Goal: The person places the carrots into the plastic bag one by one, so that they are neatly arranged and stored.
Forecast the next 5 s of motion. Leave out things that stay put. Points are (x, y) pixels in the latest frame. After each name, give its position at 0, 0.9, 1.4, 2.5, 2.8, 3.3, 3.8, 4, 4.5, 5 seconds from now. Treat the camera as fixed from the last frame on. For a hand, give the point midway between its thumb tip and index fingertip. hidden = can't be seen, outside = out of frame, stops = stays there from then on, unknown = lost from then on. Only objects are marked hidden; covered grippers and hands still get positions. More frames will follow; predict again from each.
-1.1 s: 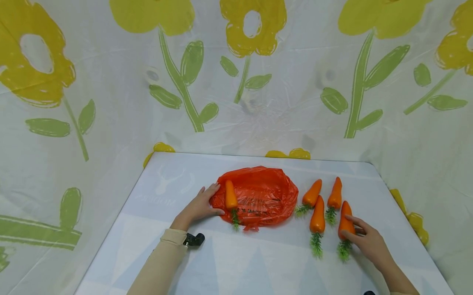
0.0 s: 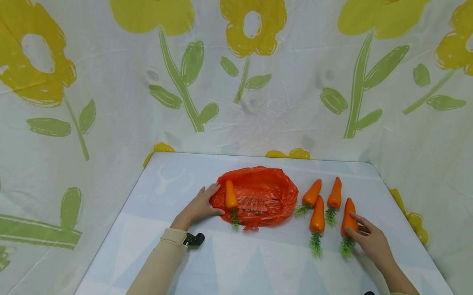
orange toy carrot: (349, 221) (345, 215) (341, 213) (327, 209) (323, 209) (315, 207) (308, 205) (305, 204) (299, 203) (294, 202)
right hand: (348, 221) (344, 216) (339, 215) (325, 212) (320, 211) (313, 210) (306, 209) (303, 209) (297, 208) (292, 207)

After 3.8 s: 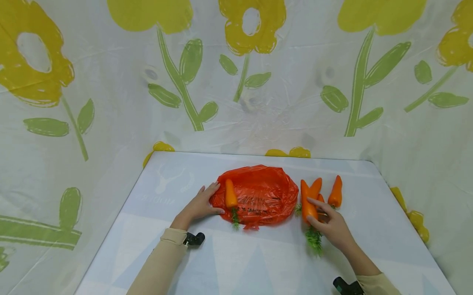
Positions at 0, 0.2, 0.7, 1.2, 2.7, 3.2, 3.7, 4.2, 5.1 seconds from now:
orange toy carrot: (308, 204) (305, 203) (299, 202) (294, 201) (274, 198) (268, 197) (262, 196) (254, 195) (244, 195)
right hand: (307, 208) (304, 208) (298, 207) (292, 206) (271, 202) (264, 201) (259, 200) (251, 199) (239, 198)

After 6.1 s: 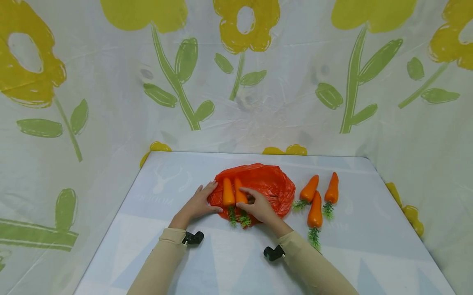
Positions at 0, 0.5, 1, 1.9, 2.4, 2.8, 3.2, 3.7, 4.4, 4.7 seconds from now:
right hand: (235, 197) (239, 197) (242, 197) (252, 196) (259, 195) (263, 196) (270, 196) (274, 196) (279, 198) (281, 198)

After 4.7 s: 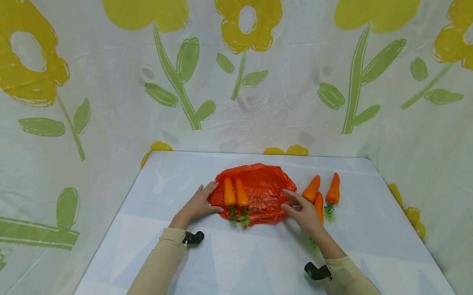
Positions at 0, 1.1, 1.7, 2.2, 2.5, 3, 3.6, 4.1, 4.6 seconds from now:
right hand: (281, 199) (298, 200) (308, 200) (318, 202) (320, 205) (317, 211) (311, 215) (311, 216) (318, 217)

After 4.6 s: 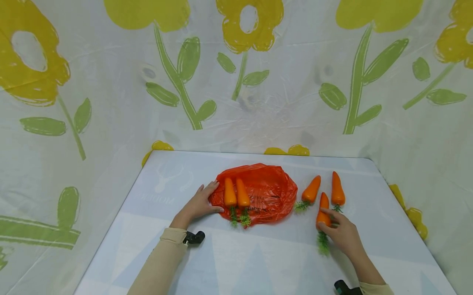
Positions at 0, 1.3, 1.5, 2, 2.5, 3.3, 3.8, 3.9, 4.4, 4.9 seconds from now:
orange toy carrot: (324, 213) (325, 211) (324, 210) (323, 208) (320, 205) (315, 203) (310, 201) (310, 200) (305, 199) (300, 197)
orange toy carrot: (338, 190) (335, 189) (335, 189) (333, 189) (329, 188) stops
right hand: (319, 218) (324, 213) (323, 213) (322, 211) (319, 209) (315, 207) (310, 207) (310, 206) (306, 206) (301, 204)

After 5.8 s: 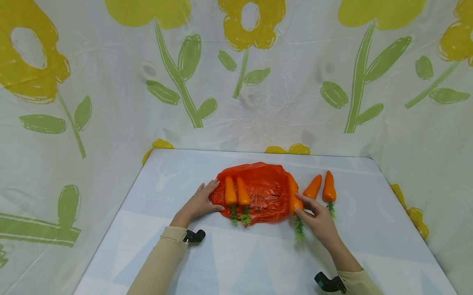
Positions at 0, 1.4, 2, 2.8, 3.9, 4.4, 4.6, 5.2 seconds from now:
orange toy carrot: (294, 196) (275, 197) (267, 195) (257, 192) stops
right hand: (294, 203) (274, 203) (265, 200) (255, 196) (252, 197) (254, 197) (255, 198) (262, 199)

